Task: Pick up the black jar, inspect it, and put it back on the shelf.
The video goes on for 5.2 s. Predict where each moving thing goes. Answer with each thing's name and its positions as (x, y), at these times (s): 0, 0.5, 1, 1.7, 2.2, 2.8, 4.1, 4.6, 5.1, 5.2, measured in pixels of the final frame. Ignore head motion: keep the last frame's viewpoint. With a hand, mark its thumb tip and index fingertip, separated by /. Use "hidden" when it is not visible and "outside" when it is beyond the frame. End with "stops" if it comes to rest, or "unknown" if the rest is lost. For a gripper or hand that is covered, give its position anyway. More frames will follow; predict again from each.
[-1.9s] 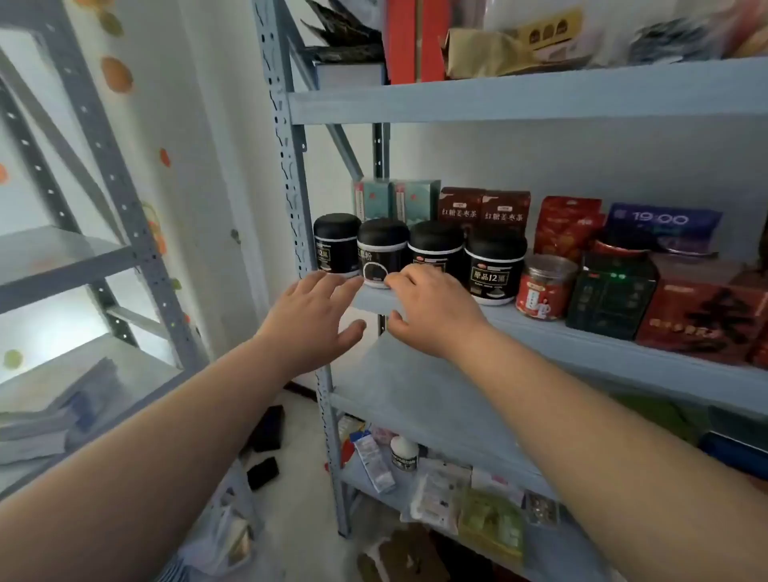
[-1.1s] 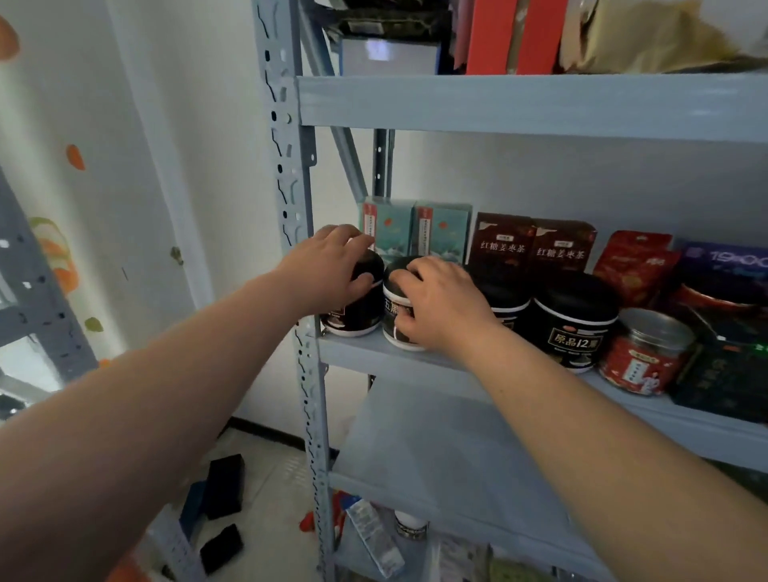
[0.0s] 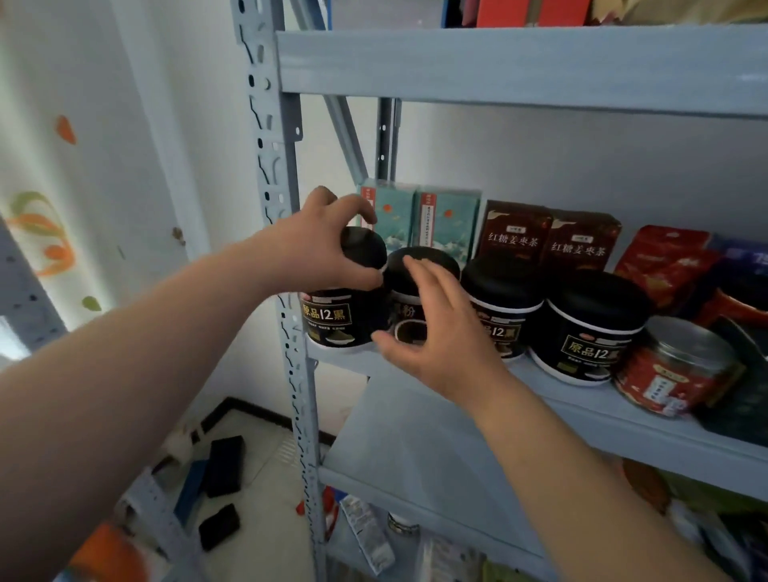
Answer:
black jar with gold label: (344, 294) (400, 299) (349, 358) (259, 403) (254, 395) (255, 391) (173, 444) (168, 450) (182, 438) (191, 435)
black screw lid: (358, 247) (399, 247) (335, 298) (260, 346) (260, 337) hidden (227, 435) (224, 441) (261, 414) (260, 416)
left hand: (382, 280)/(378, 220) (398, 335)/(366, 294) (311, 380)/(355, 349) (215, 401)/(232, 377) (196, 425)/(221, 374) (181, 375)/(198, 364) (116, 462)/(143, 384) (110, 465)/(137, 383) (119, 424)/(164, 417) (120, 423)/(178, 407)
right hand: (376, 333)/(406, 254) (368, 383)/(440, 276) (334, 464)/(406, 329) (261, 392)/(310, 331) (267, 364)/(299, 331) (307, 348)/(266, 366) (199, 463)/(234, 363) (190, 456)/(223, 364) (255, 415)/(270, 336) (262, 406)/(268, 340)

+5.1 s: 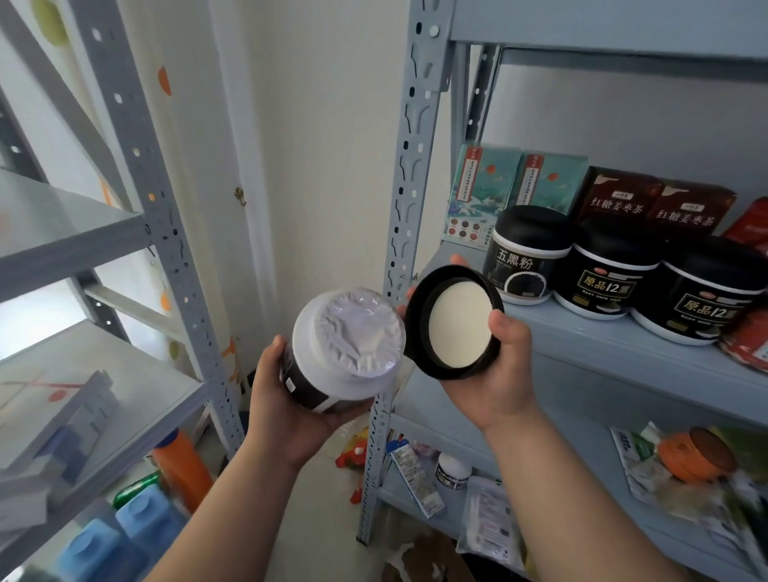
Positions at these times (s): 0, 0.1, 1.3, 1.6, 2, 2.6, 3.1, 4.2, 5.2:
black jar with gold label: (340, 352) (340, 353) (370, 351) (371, 351) (379, 349) (421, 308) (445, 249) (446, 232) (446, 232)
black jar with white ring label: (527, 254) (527, 254) (527, 254) (527, 254) (527, 254) (527, 254) (527, 254) (527, 254) (645, 294)
black screw lid: (454, 322) (452, 324) (419, 342) (424, 346) (434, 347) (457, 275) (443, 215) (453, 209) (453, 209)
black screw lid: (534, 226) (534, 226) (534, 226) (534, 226) (534, 226) (534, 226) (534, 226) (534, 226) (608, 242)
left hand: (291, 335)/(332, 330) (290, 334)/(330, 327) (321, 316)/(353, 324) (333, 337)/(338, 306) (354, 347)/(342, 294) (419, 324)/(379, 279) (438, 300)/(409, 233) (529, 263)/(512, 207) (652, 266)/(608, 224)
right hand: (471, 315)/(434, 266) (473, 310)/(434, 268) (396, 382)/(397, 286) (402, 340)/(390, 294) (415, 330)/(413, 283) (437, 281)/(436, 243) (436, 247)/(430, 190) (549, 226)/(545, 194) (610, 369)/(643, 292)

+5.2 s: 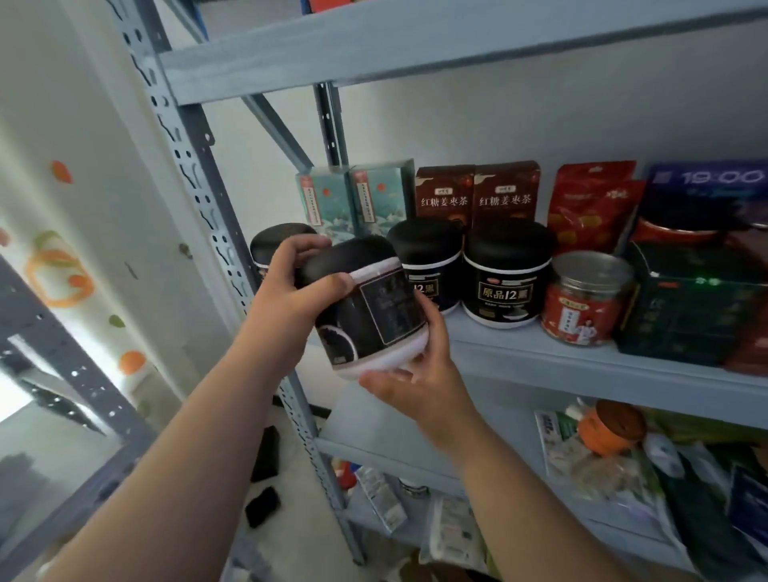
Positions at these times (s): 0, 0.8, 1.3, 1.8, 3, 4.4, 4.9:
black jar with white ring label: (364, 307) (459, 338) (504, 374) (507, 370) (489, 424) (463, 408) (463, 416)
black screw lid: (347, 259) (444, 280) (501, 316) (508, 305) (496, 369) (509, 404) (544, 399)
left hand: (351, 282)/(334, 245) (406, 348)/(426, 325) (440, 382)/(448, 362) (441, 394)/(450, 368) (416, 402)/(486, 424) (425, 419)/(413, 350) (405, 385)/(415, 367)
right hand: (358, 384)/(402, 298) (479, 408)/(490, 323) (541, 381)/(503, 342) (548, 371)/(526, 325) (545, 393)/(532, 377) (502, 425)/(491, 342) (526, 435)/(521, 339)

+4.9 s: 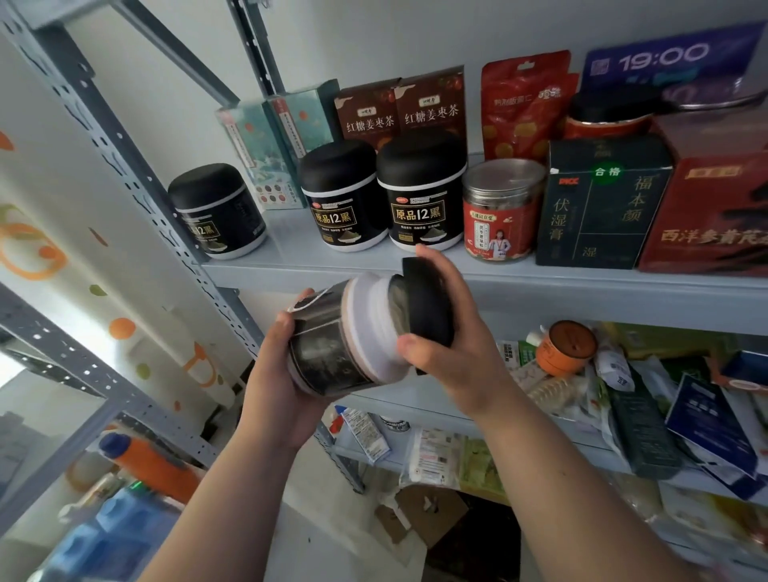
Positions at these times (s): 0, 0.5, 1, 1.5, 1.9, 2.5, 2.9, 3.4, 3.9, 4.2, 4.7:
black jar with white ring label: (348, 334) (318, 341) (321, 332) (345, 333) (334, 336) (335, 351) (336, 336) (311, 323) (250, 305) (209, 240) (256, 199)
black screw lid: (427, 310) (446, 305) (435, 306) (405, 324) (387, 324) (380, 345) (385, 327) (368, 303) (287, 265) (217, 193) (240, 170)
left hand: (297, 309)/(325, 296) (275, 328)/(328, 318) (247, 304)/(279, 287) (265, 310)/(295, 277) (260, 320)/(278, 286) (265, 309)/(314, 315) (265, 314)/(287, 285) (271, 331)/(253, 270) (212, 326)/(194, 273) (155, 268)/(155, 227) (210, 217)/(217, 182)
right hand: (399, 344)/(411, 253) (479, 286)/(409, 265) (410, 310)/(422, 243) (378, 366)/(391, 257) (363, 346)/(368, 264) (363, 403)/(359, 289) (361, 367)/(361, 266) (353, 291)/(341, 269) (244, 276)/(263, 239) (181, 231)/(182, 160) (228, 212)/(217, 152)

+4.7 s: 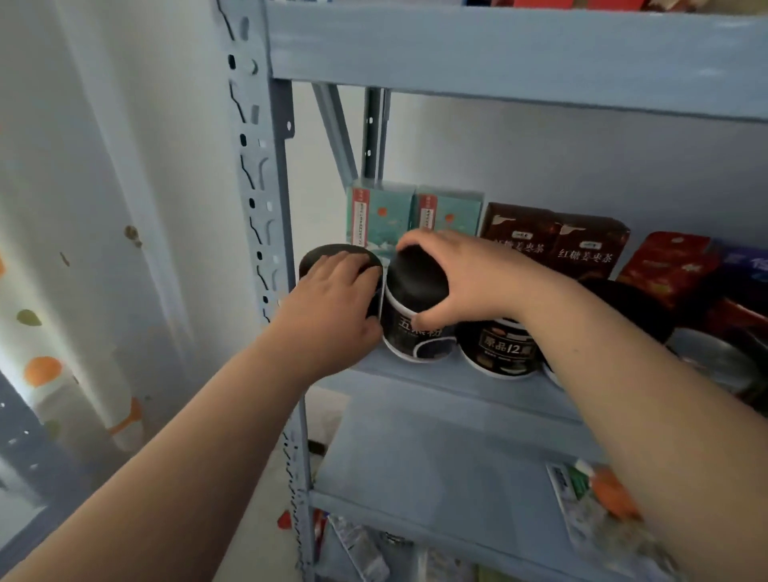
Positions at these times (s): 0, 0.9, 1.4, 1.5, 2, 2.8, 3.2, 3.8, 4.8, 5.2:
black jar with gold label: (500, 332) (507, 325) (551, 327) (541, 332) (512, 386) (445, 452) (456, 489) (457, 492) (434, 509) (418, 518)
black screw lid: (532, 292) (537, 287) (579, 281) (569, 282) (532, 318) (445, 396) (469, 438) hidden (504, 532) (488, 547)
left hand: (368, 319)/(369, 274) (571, 319)/(536, 259) (617, 310)/(579, 240) (606, 310)/(575, 235) (512, 357)/(524, 342) (378, 463)/(423, 439) (394, 497)/(410, 455) (389, 516)/(410, 485) outside/(388, 455) (386, 567)/(375, 458)
right hand: (411, 325)/(396, 248) (567, 356)/(573, 271) (588, 396)/(588, 264) (589, 418)/(607, 270) (540, 468)/(651, 327) (470, 557)/(498, 424) (485, 490)/(493, 426) (515, 450)/(462, 454) (488, 493)/(452, 445) (470, 565)/(460, 439)

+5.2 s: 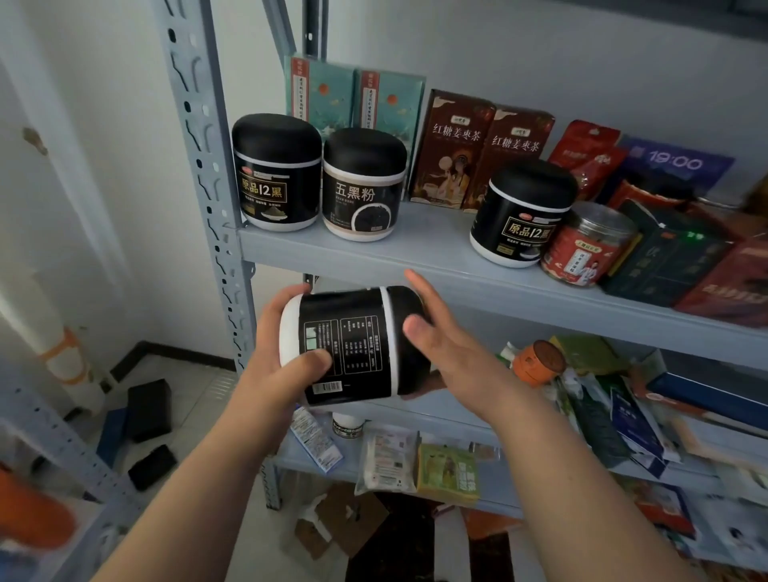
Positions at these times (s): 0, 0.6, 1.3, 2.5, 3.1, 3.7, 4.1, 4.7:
black jar with gold label: (355, 344) (367, 353) (346, 354) (348, 351) (373, 359) (371, 363) (362, 345) (383, 314)
black screw lid: (409, 338) (426, 349) (469, 327) (407, 346) (429, 359) (427, 364) (427, 347) (440, 304)
left hand: (324, 362)/(315, 292) (331, 373)/(324, 295) (296, 337)/(348, 331) (283, 320)/(331, 330) (309, 328)/(357, 336) (325, 333)/(352, 325) (334, 354)/(317, 274) (365, 324)/(342, 258)
right hand: (391, 337)/(391, 270) (421, 345)/(397, 287) (469, 318)/(451, 265) (372, 380)/(393, 283) (392, 397)/(412, 296) (390, 392)/(412, 303) (387, 360)/(374, 307) (429, 278)/(413, 252)

